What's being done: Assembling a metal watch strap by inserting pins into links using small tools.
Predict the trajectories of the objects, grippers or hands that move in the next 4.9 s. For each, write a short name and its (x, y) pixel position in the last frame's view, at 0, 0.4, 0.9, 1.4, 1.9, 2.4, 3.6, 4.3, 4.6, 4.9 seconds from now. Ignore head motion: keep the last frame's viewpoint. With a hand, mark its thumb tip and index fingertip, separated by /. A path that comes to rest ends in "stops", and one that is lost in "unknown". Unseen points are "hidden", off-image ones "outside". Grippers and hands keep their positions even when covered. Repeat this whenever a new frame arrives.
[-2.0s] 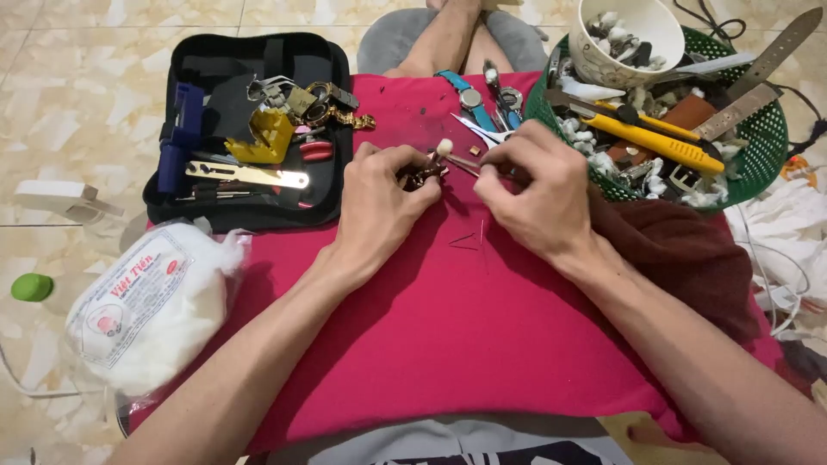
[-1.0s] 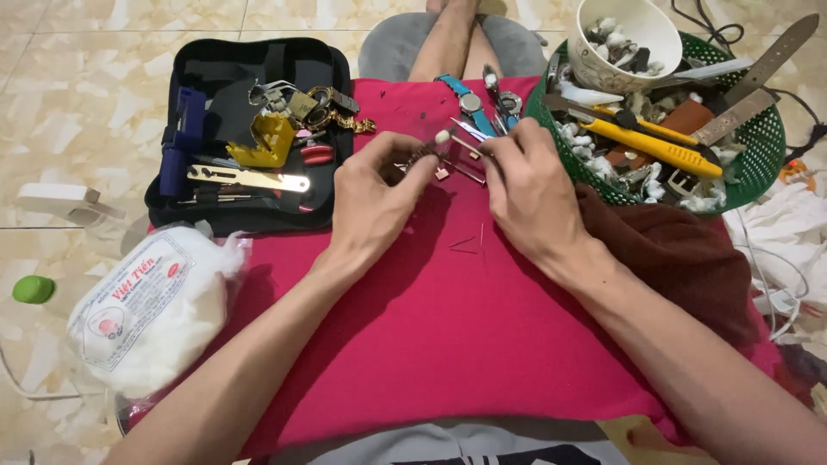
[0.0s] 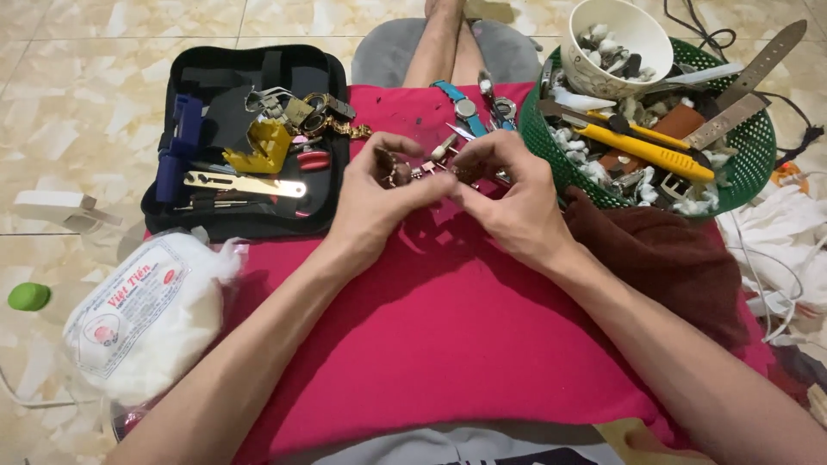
rose-gold metal link watch: (401, 169) (418, 188) (391, 155) (366, 146) (427, 172) (420, 175) (416, 181) (409, 168) (414, 177) (426, 192)
rose-gold watch clasp: (424, 168) (426, 170) (428, 172) (402, 172) hidden hidden hidden hidden hidden hidden
thin metal link pin: (478, 238) (478, 238) (478, 238) (478, 238) (478, 238) (478, 238) hidden hidden hidden (465, 154)
left hand: (457, 187)/(423, 154) (465, 204)/(454, 177) (388, 166)/(396, 135) (382, 147)/(376, 134) (446, 181)/(444, 160) (436, 182)/(439, 163) (427, 184)/(428, 172) (425, 170)/(423, 161) (434, 179)/(433, 166) (445, 196)/(443, 186)
right hand: (446, 182)/(456, 162) (447, 174)/(463, 158) (452, 180)/(433, 165) (434, 185)/(424, 178) (467, 176)/(454, 161) (456, 180)/(453, 160) (463, 236)/(454, 232) (459, 221)/(462, 223) (473, 183)/(460, 176) (471, 161)/(465, 143)

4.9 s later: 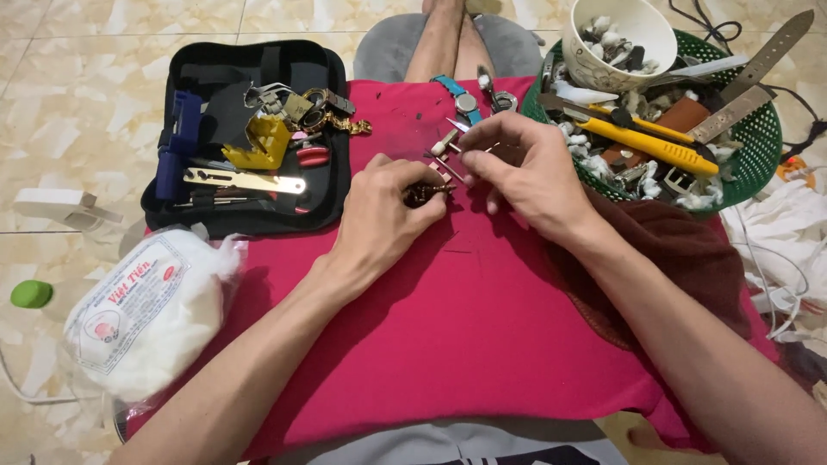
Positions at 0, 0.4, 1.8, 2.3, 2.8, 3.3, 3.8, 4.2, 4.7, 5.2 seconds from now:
thin metal link pin: (463, 154) (448, 163) (442, 165) (435, 166) (439, 172) (447, 177) (445, 172) (444, 169) (442, 168) (439, 173)
right hand: (468, 161)/(462, 143) (459, 168)/(454, 151) (451, 174)/(447, 156) (446, 175)/(436, 160) (448, 179)/(448, 163) (461, 180)/(445, 163) (467, 177)/(451, 156) (453, 176)/(449, 155) (450, 178)/(445, 157) (448, 177)/(440, 164)

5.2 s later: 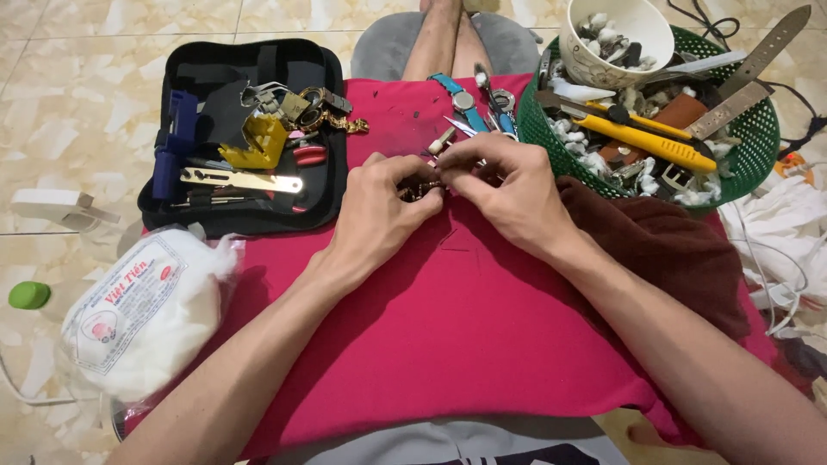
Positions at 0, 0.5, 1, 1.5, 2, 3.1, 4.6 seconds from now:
small watchmaker's hammer: (446, 141) (446, 141) (446, 141) (460, 149) (462, 168) stops
right hand: (447, 176)/(439, 163) (460, 190)/(440, 167) (462, 181)/(444, 175) (477, 158)/(472, 152) (482, 173)/(475, 173) (480, 168)/(476, 171) (482, 175)/(475, 178)

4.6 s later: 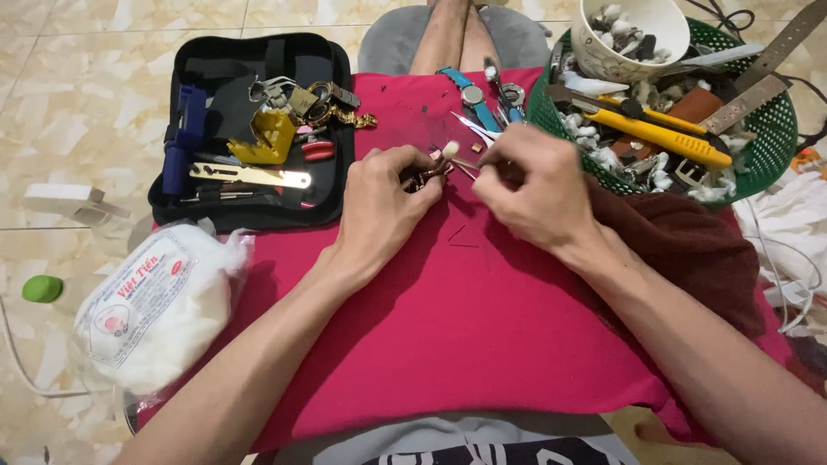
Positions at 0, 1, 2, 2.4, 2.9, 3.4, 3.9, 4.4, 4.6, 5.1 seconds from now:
rose-gold metal link watch: (421, 174) (410, 164) (432, 168) (413, 157) (384, 143) (381, 147) (381, 140) (380, 140) (380, 142) (392, 150)
small watchmaker's hammer: (468, 163) hidden (456, 133) stops
rose-gold watch clasp: hidden hidden hidden hidden (436, 159) (431, 157) (433, 178) (435, 199) stops
left hand: (439, 183)/(434, 168) (382, 135)/(403, 115) (445, 175)/(426, 157) (442, 175)/(418, 138) (414, 145)/(398, 117) (421, 149)/(397, 122) (411, 142)/(393, 114) (412, 140)/(398, 118) (411, 143)/(397, 121) (427, 155)/(416, 135)
right hand: (488, 165)/(481, 169) (439, 204)/(431, 144) (463, 155)/(475, 126) (463, 158)/(473, 131) (459, 182)/(449, 178) (440, 165)/(429, 147) (452, 187)/(441, 173) (457, 144)/(453, 141) (452, 149)/(452, 143) (453, 157)/(450, 132)

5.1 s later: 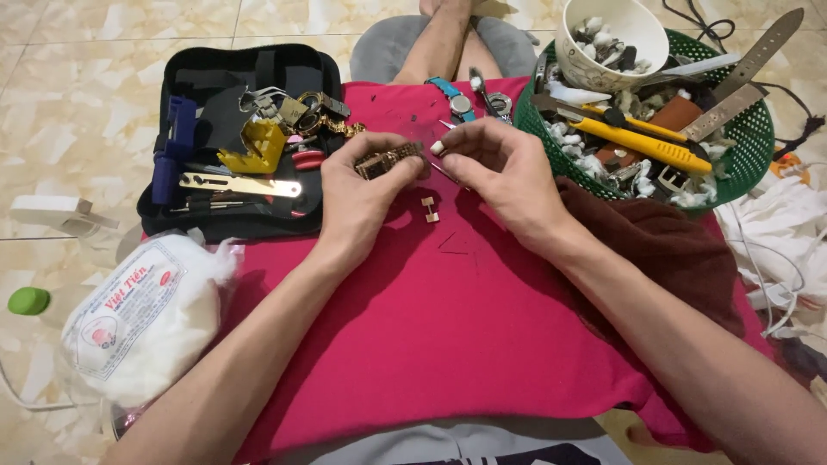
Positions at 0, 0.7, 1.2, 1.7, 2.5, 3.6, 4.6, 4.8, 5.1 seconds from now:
rose-gold metal link watch: (386, 159) (397, 165) (390, 165) (398, 170) (414, 188) stops
thin metal link pin: (446, 240) (446, 240) (446, 240) (450, 208) (456, 162) (445, 169) (442, 172) (450, 158) (449, 171)
left hand: (421, 164)/(410, 144) (438, 174)/(425, 152) (429, 167)/(416, 148) (429, 176)/(419, 158) (433, 195)/(435, 179) stops
right hand: (446, 166)/(443, 142) (442, 169)/(439, 149) (451, 185)/(442, 171) (452, 237)/(447, 231) (461, 160)/(458, 156) (453, 174)/(448, 163) (449, 174)/(442, 169) (457, 161)/(446, 151) (454, 180)/(445, 153)

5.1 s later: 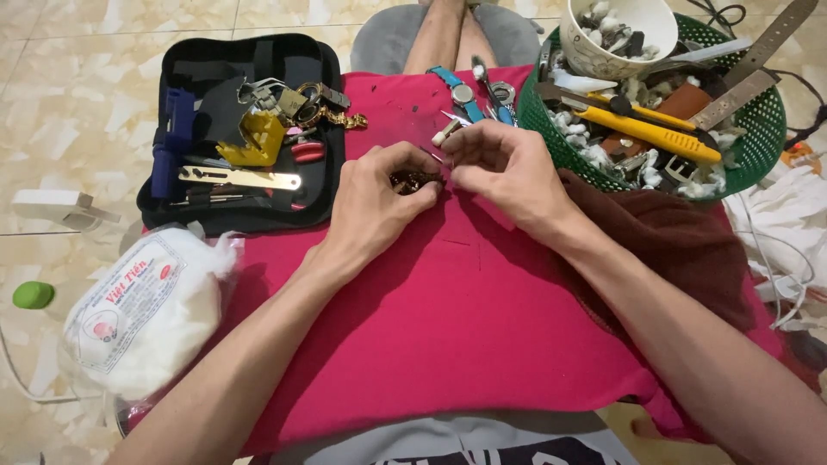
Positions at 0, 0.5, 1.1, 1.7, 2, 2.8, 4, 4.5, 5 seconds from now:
right hand: (454, 173)/(444, 146) (452, 158)/(449, 133) (449, 166)/(450, 150) (457, 189)/(441, 163) (458, 188)/(447, 164) stops

